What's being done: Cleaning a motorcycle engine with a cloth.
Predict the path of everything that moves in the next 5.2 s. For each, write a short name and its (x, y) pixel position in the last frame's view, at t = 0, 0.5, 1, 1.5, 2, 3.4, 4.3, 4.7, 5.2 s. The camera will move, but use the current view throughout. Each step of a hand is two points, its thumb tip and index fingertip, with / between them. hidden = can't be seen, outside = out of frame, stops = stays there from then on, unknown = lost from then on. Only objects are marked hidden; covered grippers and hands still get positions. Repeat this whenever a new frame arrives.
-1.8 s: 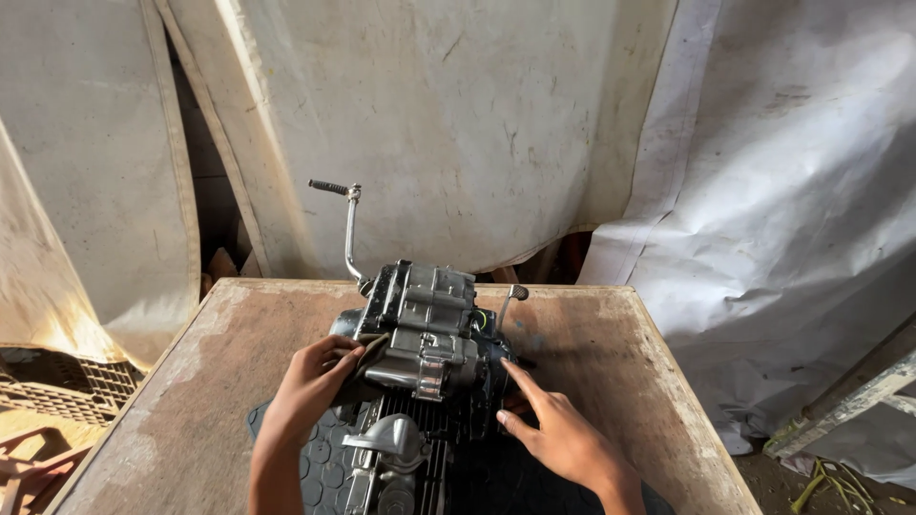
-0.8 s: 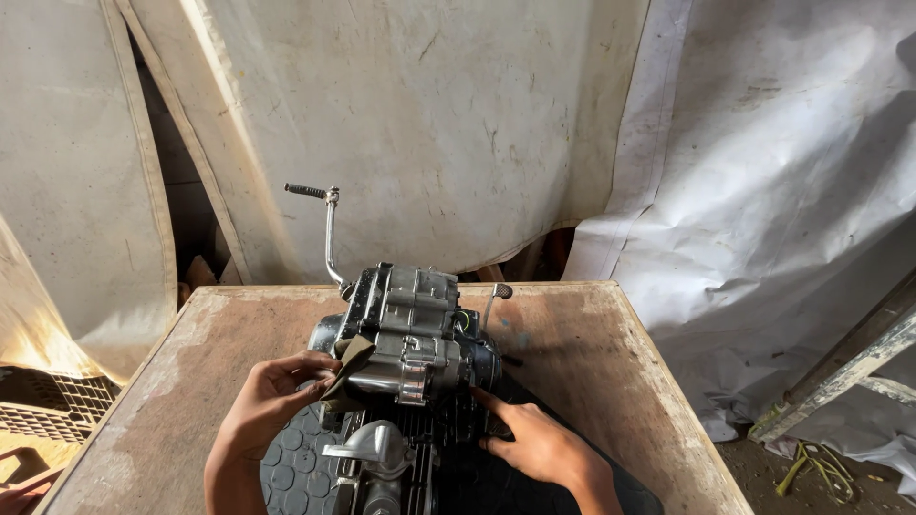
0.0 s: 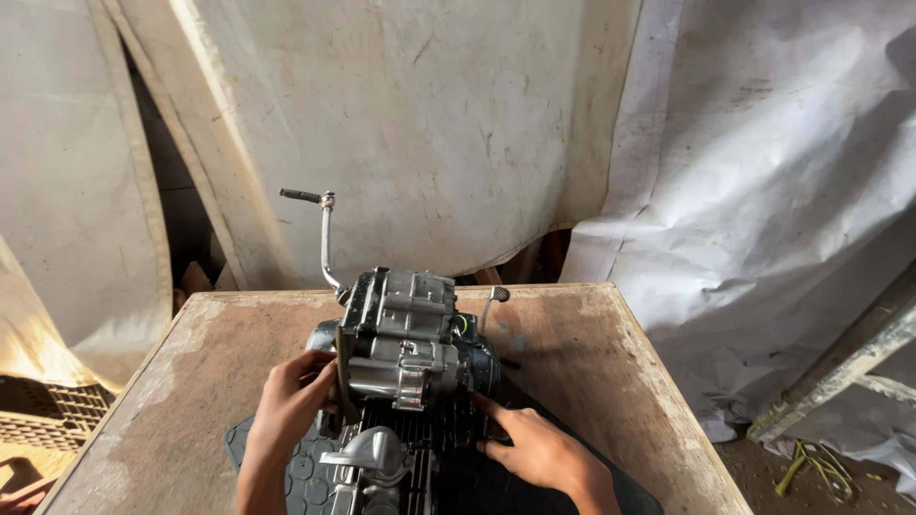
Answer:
olive green cloth: (345, 372) (348, 375) (349, 379) (354, 367) (350, 371) (347, 378) (361, 359) (361, 364) (373, 357)
left hand: (339, 363)/(349, 364) (342, 359)/(348, 356) (339, 374)/(341, 371) (341, 379)/(341, 351) (343, 365)/(345, 369) (336, 368)/(351, 365) (350, 351)/(356, 349) (347, 370)/(350, 366) (359, 368)/(359, 359)
right hand: (492, 448)/(475, 394) (493, 449)/(476, 389) (494, 447)/(476, 386) (496, 446)/(479, 387) (495, 449)/(479, 389) (497, 449)/(480, 389) (496, 452)/(479, 391) (483, 452)/(479, 387) (484, 459)/(486, 424)

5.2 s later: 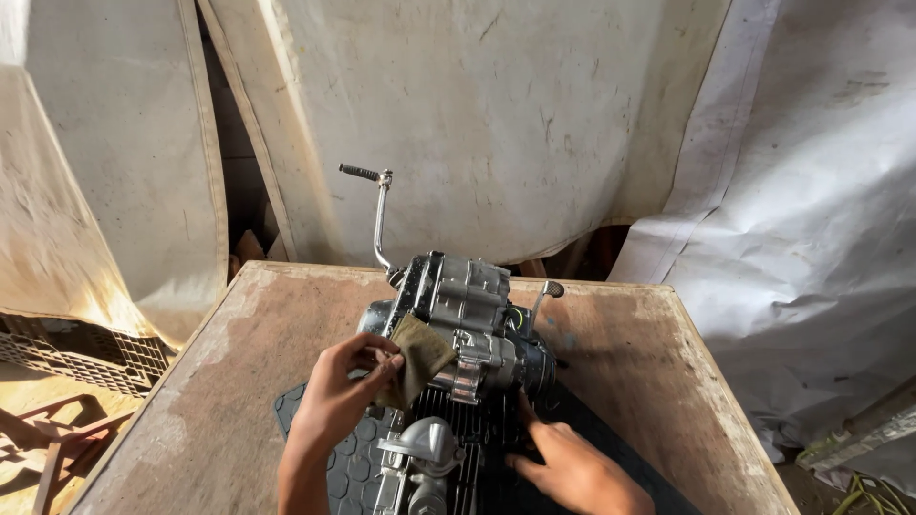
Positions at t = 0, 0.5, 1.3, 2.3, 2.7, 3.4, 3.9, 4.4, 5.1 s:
olive green cloth: (417, 356) (410, 351) (399, 359) (409, 354) (410, 350) (402, 346) (407, 345) (387, 363) (416, 357)
left hand: (403, 366)/(402, 357) (387, 366)/(393, 352) (383, 365)/(382, 366) (379, 383)/(385, 363) (389, 368)/(399, 378) (390, 356)/(379, 417) (394, 351)/(400, 405) (386, 349)/(384, 361) (400, 374)/(397, 350)
right hand: (521, 467)/(524, 430) (516, 476)/(523, 448) (515, 473)/(517, 463) (507, 463)/(528, 463) (507, 462)/(530, 463) (502, 456)/(527, 462) (504, 459)/(526, 458) (507, 467)/(517, 457) (502, 466)/(526, 466)

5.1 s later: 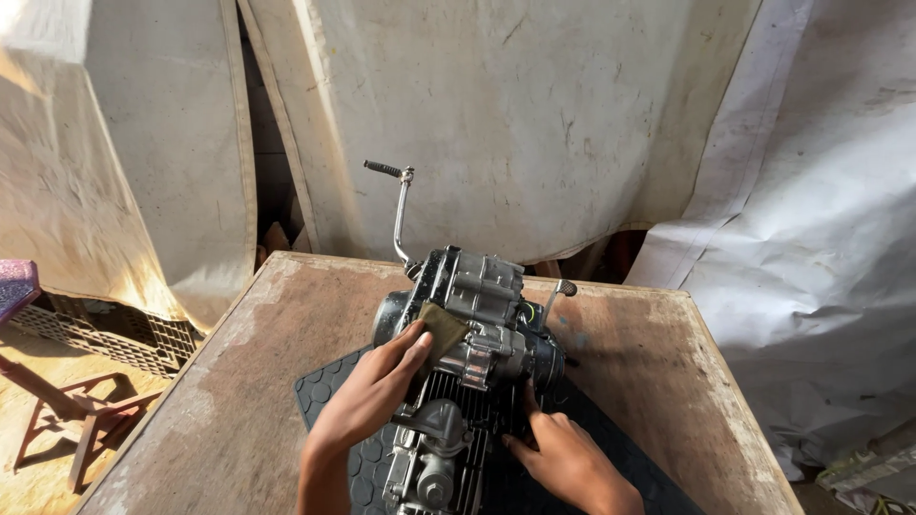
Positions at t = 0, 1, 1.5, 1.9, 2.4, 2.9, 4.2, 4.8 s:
olive green cloth: (439, 332) (433, 352) (424, 315) (427, 317) (434, 306) (427, 314) (418, 309) (430, 322)
left hand: (425, 344)/(422, 326) (424, 347)/(414, 310) (423, 330)/(410, 296) (420, 330)/(406, 299) (434, 323)/(420, 295) (434, 327)/(408, 301) (425, 317)/(414, 296) (423, 334)/(415, 291)
right hand: (513, 444)/(536, 447) (522, 472)/(533, 429) (518, 468)/(537, 381) (517, 464)/(538, 383) (519, 469)/(537, 380) (523, 459)/(542, 376) (513, 461)/(541, 382) (518, 453)/(543, 379)

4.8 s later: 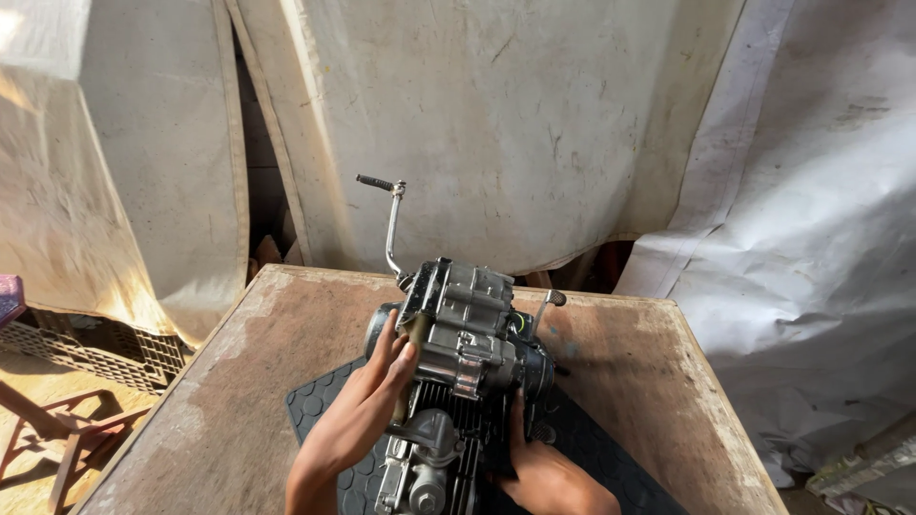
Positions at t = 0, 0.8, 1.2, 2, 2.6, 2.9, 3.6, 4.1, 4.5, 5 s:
olive green cloth: (415, 339) (413, 340) (408, 338) (394, 347) (397, 350) (400, 337) (384, 343) (388, 345) (386, 340) (386, 374)
left hand: (408, 351)/(400, 308) (432, 353)/(405, 315) (420, 346)/(400, 297) (403, 360)/(389, 316) (408, 354)/(390, 322) (407, 343)/(398, 319) (394, 343)/(383, 320) (401, 349)/(386, 326) (395, 340)/(386, 331) (393, 338)/(400, 342)
right hand: (504, 469)/(528, 394) (496, 479)/(518, 396) (495, 481)/(514, 394) (523, 461)/(518, 397) (517, 455)/(533, 452) (511, 454)/(528, 451) (534, 456)/(541, 448) (537, 452)/(529, 400) (535, 460)/(535, 439) (530, 455)/(541, 448)

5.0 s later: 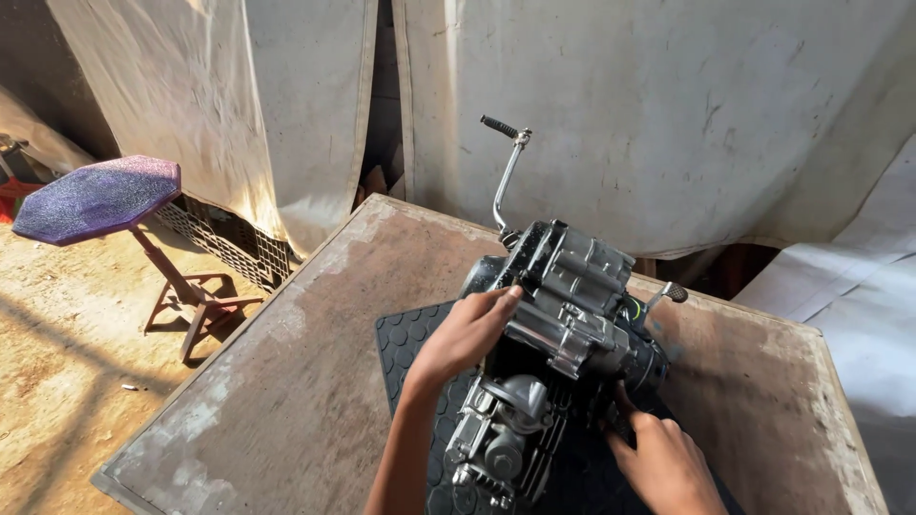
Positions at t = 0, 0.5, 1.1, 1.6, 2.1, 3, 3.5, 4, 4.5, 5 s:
olive green cloth: (498, 325) (492, 360) (532, 301) (532, 299) (543, 305) (524, 328) (530, 310) (524, 319) (540, 338) (535, 328)
left hand: (514, 291)/(514, 296) (513, 299)/(504, 339) (518, 287)/(501, 335) (520, 283)/(543, 301) (540, 308)/(546, 308) (521, 314)/(534, 294) (534, 327)/(526, 275) (537, 311)/(530, 280) (552, 306)/(563, 255) (556, 367)/(562, 337)
right hand: (621, 445)/(634, 441) (618, 447)/(637, 448) (612, 441)/(631, 444) (609, 437)/(631, 453) (605, 436)/(628, 455) (605, 437)/(627, 457) (604, 439)/(621, 452) (609, 452)/(617, 448) (601, 447)/(614, 461) (598, 441)/(619, 444)

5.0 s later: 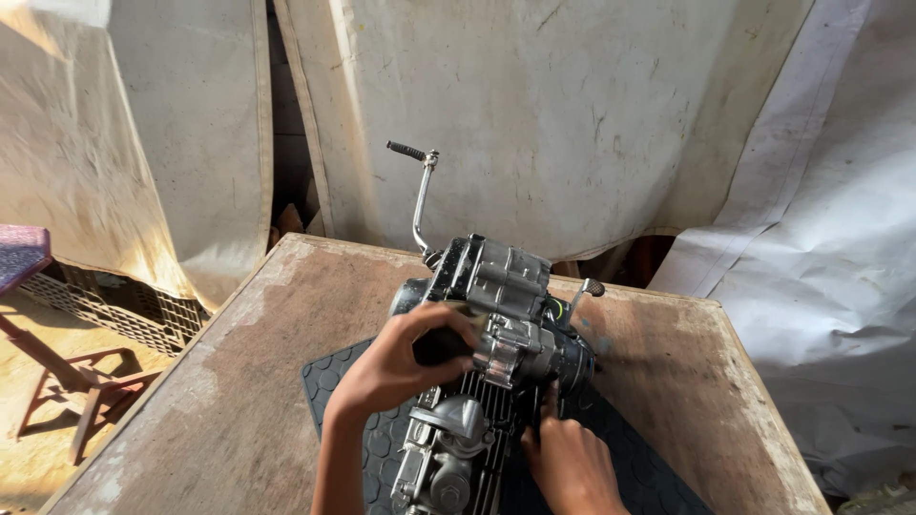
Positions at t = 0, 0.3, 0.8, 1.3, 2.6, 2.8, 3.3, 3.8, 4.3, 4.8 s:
olive green cloth: (445, 340) (447, 339) (453, 345) (456, 350) (448, 351) (441, 348) (477, 349) (477, 353) stops
left hand: (470, 376)/(472, 345) (466, 328)/(466, 298) (477, 368)/(482, 326) (465, 391)/(481, 333) (456, 383)/(450, 382) (453, 385)/(447, 381) (471, 375)/(461, 355) (464, 352)/(465, 345) (472, 346)/(470, 335) (478, 346)/(481, 328)
right hand: (533, 444)/(553, 443) (552, 456)/(551, 453) (540, 450)/(549, 448) (550, 458)/(550, 462) (532, 444)/(540, 457) (530, 447)/(555, 404) (526, 433)/(570, 385) (526, 437)/(569, 384) (532, 440)/(570, 394) (541, 436)/(570, 382)

